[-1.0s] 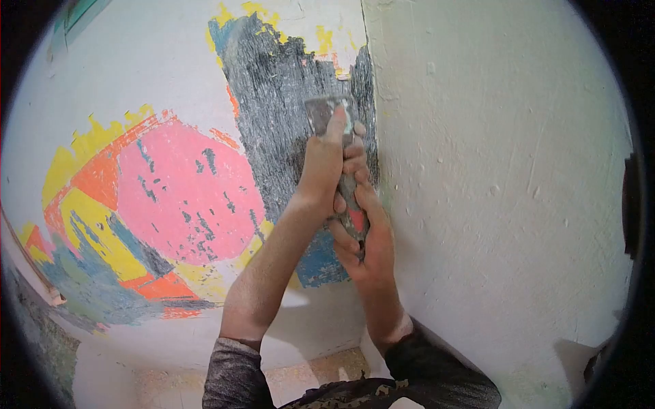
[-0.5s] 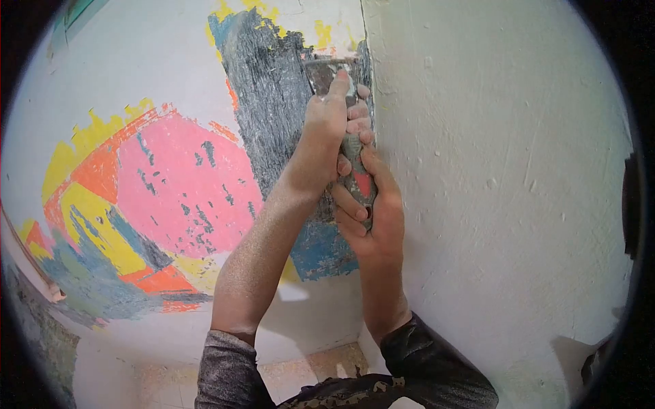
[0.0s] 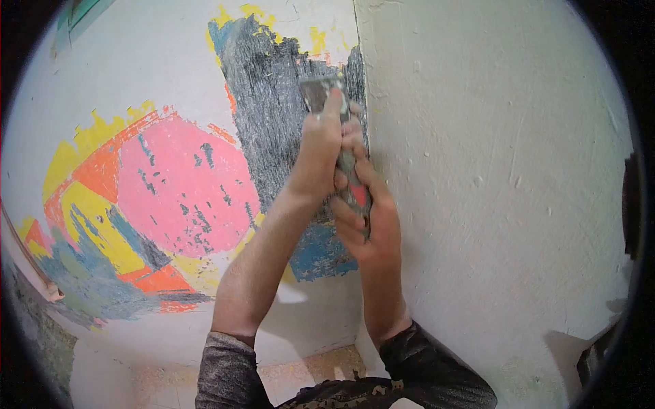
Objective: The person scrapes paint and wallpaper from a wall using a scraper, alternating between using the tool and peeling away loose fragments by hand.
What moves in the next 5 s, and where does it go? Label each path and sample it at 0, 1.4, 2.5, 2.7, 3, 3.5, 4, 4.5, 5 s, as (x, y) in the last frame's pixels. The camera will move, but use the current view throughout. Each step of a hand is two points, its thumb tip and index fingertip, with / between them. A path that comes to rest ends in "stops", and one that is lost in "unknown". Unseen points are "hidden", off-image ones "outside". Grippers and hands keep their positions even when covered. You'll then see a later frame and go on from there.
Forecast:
metal scraper with grey and red handle: (343, 155) (353, 131) (353, 138) (355, 100) (354, 102) (351, 131) (354, 92) (349, 87) (364, 239)
left hand: (340, 90)/(356, 110) (350, 72)/(366, 91) (355, 70)/(368, 93) (355, 44)/(368, 70) (354, 52)/(365, 75) (348, 61)/(361, 82) (348, 39)/(361, 61) (349, 28)/(362, 49) (341, 155)/(339, 136)
right hand: (369, 162)/(347, 153) (376, 145)/(357, 143) (377, 147)/(357, 131) (378, 102)/(351, 84) (373, 107)/(354, 112) (368, 133)/(355, 132) (380, 95)/(359, 100) (366, 100)/(347, 92) (368, 261)/(360, 242)

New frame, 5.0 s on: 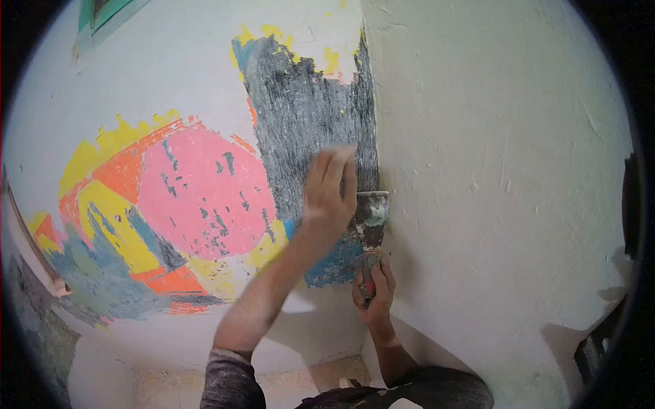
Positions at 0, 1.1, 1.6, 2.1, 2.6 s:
metal scraper with grey and red handle: (372, 245) (364, 233) (370, 228) (358, 181) (358, 158)
left hand: (353, 166)/(351, 148) (354, 50)/(349, 37) (343, 191)/(345, 174) (355, 125)/(375, 136) (356, 106)/(371, 120)
right hand: (377, 265)/(369, 248) (371, 253)/(366, 233) (383, 245)/(369, 223) (375, 191)/(369, 169) (380, 169)/(363, 161)

